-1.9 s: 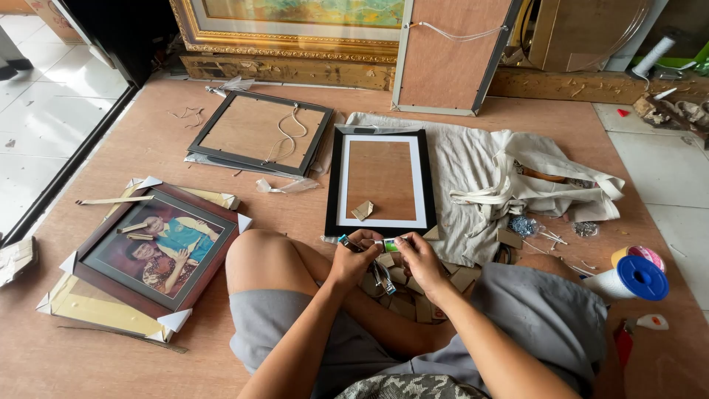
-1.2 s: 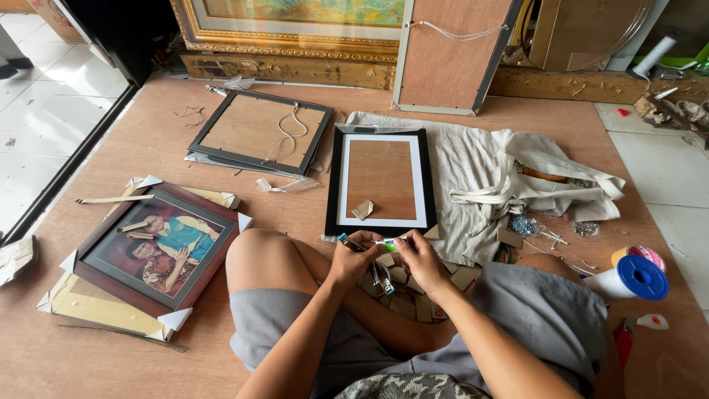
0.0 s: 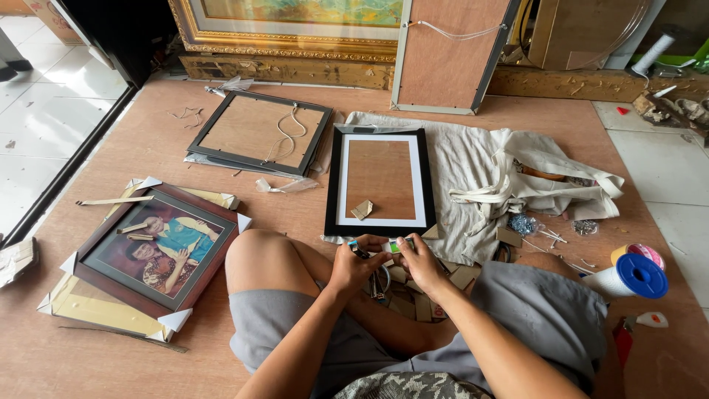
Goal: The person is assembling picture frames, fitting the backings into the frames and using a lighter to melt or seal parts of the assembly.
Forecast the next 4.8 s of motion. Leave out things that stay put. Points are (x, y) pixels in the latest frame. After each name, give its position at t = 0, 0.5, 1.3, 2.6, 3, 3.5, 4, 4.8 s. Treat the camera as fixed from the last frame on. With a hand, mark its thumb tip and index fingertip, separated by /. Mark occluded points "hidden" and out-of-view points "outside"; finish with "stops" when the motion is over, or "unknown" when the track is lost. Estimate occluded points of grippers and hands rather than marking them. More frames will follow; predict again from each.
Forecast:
metal stapler with blue tips: (361, 253) (362, 252) (348, 245) (363, 246) stops
left hand: (391, 256)/(388, 241) (394, 255)/(390, 241) (359, 224)/(366, 231) (384, 254)/(379, 245) (387, 258)/(383, 248) (384, 259)/(385, 249) (382, 257)/(384, 247) (380, 253)/(380, 244)
right hand: (399, 239)/(399, 247) (400, 234)/(398, 246) (402, 255)/(415, 258) (398, 238)/(400, 228) (388, 253)/(385, 244) (391, 257)/(385, 239) (391, 257)/(389, 237) (395, 256)/(389, 246)

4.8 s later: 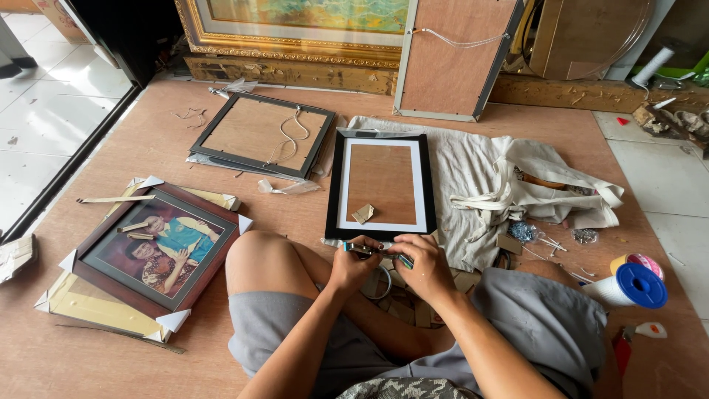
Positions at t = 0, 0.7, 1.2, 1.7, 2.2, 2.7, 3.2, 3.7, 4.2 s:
metal stapler with blue tips: (370, 250) (371, 248) (371, 248) (394, 247) (455, 237) (418, 207) (378, 187) (456, 193) (461, 186)
black picture frame with white mat: (381, 185) (381, 185) (381, 185) (381, 185) (384, 189) (378, 179) (375, 173) (383, 172) (387, 148)
folded cardboard corner piece: (362, 214) (362, 214) (362, 214) (362, 214) (362, 214) (362, 214) (401, 194) (441, 174) (445, 165)
clear plastic strip: (372, 134) (372, 134) (372, 134) (372, 134) (372, 134) (372, 121) (369, 108) (378, 103) (390, 57)
left hand: (381, 257)/(381, 248) (383, 255)/(382, 248) (384, 257)/(379, 242) (390, 257)/(389, 236) (345, 213)/(332, 208) (330, 213)/(318, 211) (332, 209)/(319, 208) (334, 168)/(326, 177) (339, 138)/(334, 147)
right hand: (396, 260)/(391, 250) (413, 250)/(405, 236) (391, 260)/(385, 237) (391, 255)/(393, 249) (438, 202)/(441, 216) (402, 213)/(408, 217) (378, 192)/(381, 188) (444, 169)/(448, 177) (452, 164)/(457, 172)

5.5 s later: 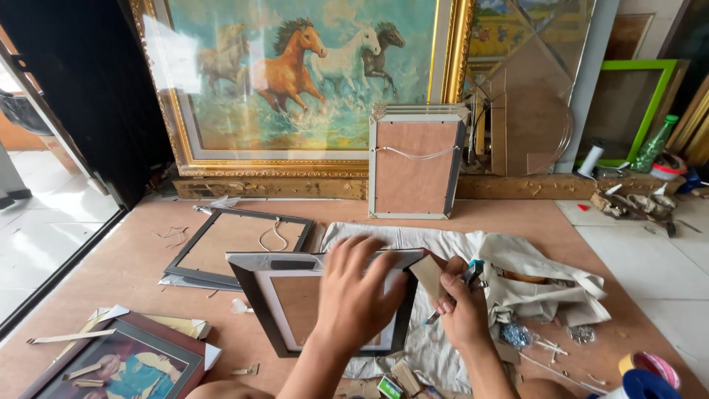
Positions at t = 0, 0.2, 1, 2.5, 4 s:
metal stapler with blue tips: (456, 288) (466, 291) (453, 288) (458, 302) outside
black picture frame with white mat: (316, 301) (320, 305) (323, 306) (311, 341) outside
folded cardboard corner piece: (428, 275) (439, 276) (412, 266) (426, 314) hidden
clear plastic strip: (294, 263) (294, 267) (294, 268) (281, 327) outside
left hand: (399, 268)/(397, 255) (412, 280)/(408, 256) (414, 279)/(405, 257) (425, 328)/(420, 315) outside
right hand: (444, 277)/(450, 285) (455, 275)/(458, 286) (424, 273)/(432, 269) (449, 306)/(456, 312) outside

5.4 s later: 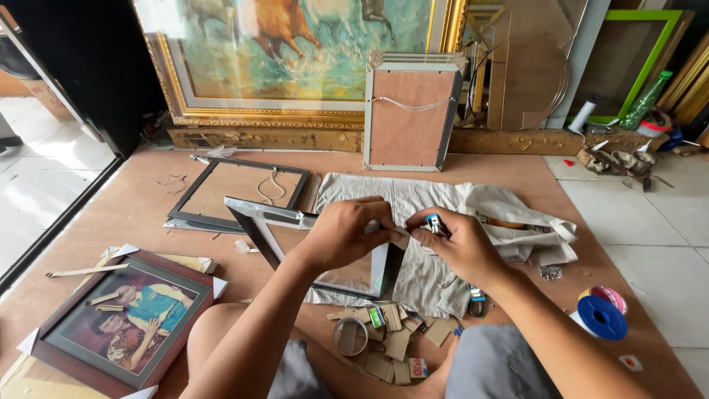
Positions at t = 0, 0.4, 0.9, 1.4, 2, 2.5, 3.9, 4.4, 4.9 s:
metal stapler with blue tips: (445, 238) (453, 233) (437, 232) (431, 227) (432, 233) (439, 253) (386, 302) (390, 307) (390, 311)
black picture frame with white mat: (319, 250) (326, 247) (327, 241) (330, 238) (317, 243) (311, 252) (291, 295) stops
folded cardboard corner piece: (399, 236) (399, 225) (401, 214) (405, 205) (402, 220) (398, 241) hidden hidden hidden
clear plastic strip: (282, 216) (281, 203) (276, 192) (279, 186) (294, 203) (283, 222) hidden hidden hidden
left hand: (396, 238)/(386, 230) (398, 220)/(389, 216) (402, 206)/(396, 204) (409, 201)/(394, 195) (391, 214)/(392, 207) (396, 239)/(389, 228) (385, 320)/(377, 300) (388, 325)/(378, 304) (381, 324)/(374, 285)
right hand: (411, 228)/(409, 221) (409, 218)/(411, 217) (408, 206)/(410, 206) (410, 208)/(409, 194) (401, 218)/(403, 212) (425, 211)/(411, 211) (384, 342)/(369, 293) (386, 348)/(374, 298) (386, 336)/(375, 304)

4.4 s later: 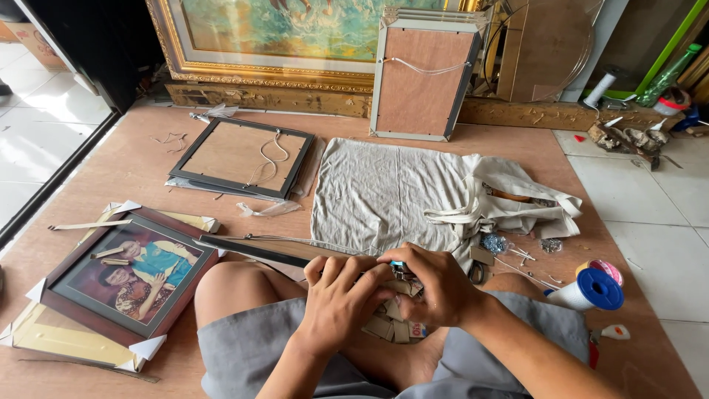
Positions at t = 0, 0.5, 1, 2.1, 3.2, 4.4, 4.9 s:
metal stapler with blue tips: (400, 269) (399, 273) (401, 274) (398, 276) (436, 210) (428, 198) (458, 215)
black picture frame with white mat: (299, 257) (300, 257) (301, 258) (298, 259) (321, 218) (317, 207) (322, 198)
clear plastic strip: hidden hidden hidden hidden (322, 203) (401, 213) (425, 221)
left hand: (396, 287)/(386, 267) (389, 286)/(383, 247) (395, 288)/(386, 268) (393, 292)/(383, 268) (288, 205)/(251, 188) (354, 193)/(342, 178) (403, 179)/(373, 170)
right hand: (396, 309)/(383, 261) (395, 298)/(384, 267) (396, 295)/(387, 266) (392, 297)/(384, 265) (408, 208)/(411, 196) (414, 203)/(417, 191) (440, 209)/(443, 214)

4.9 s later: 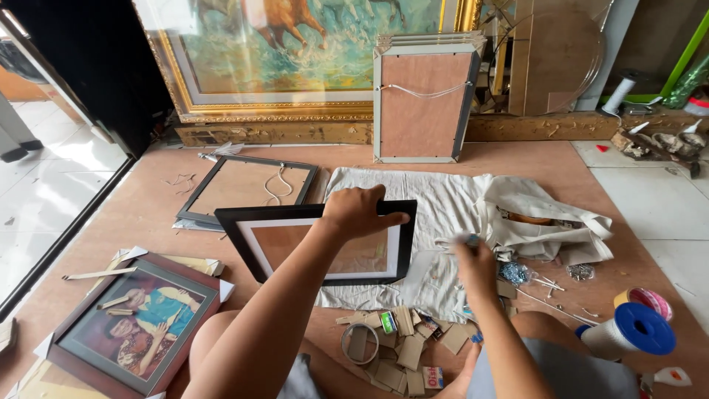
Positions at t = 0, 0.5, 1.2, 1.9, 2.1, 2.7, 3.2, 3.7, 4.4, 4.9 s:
metal stapler with blue tips: (472, 249) (417, 284) (449, 300) (446, 253) (442, 257) (434, 258) (435, 257) (436, 244) stops
folded cardboard corner piece: hidden hidden (432, 303) (457, 214) (452, 215) (441, 223) (437, 223) (409, 226) stops
clear plastic strip: (427, 277) (511, 294) stops
left hand: (406, 219)/(374, 210) (399, 223)/(377, 209) (398, 228)/(376, 215) (418, 229)/(393, 233) (404, 209)/(392, 222) (410, 186)/(416, 208) (389, 251)/(406, 208) (401, 226)/(403, 215) (415, 226)/(409, 205) (411, 220)/(408, 220)
right hand: (451, 244)/(456, 249) (405, 287)/(416, 298) (427, 298)/(431, 295) (463, 222)/(466, 229) (459, 224)/(462, 234) (451, 225)/(450, 218) (448, 226)/(448, 214) (413, 231)/(426, 229) (414, 230)/(425, 233) (411, 236)/(422, 235)

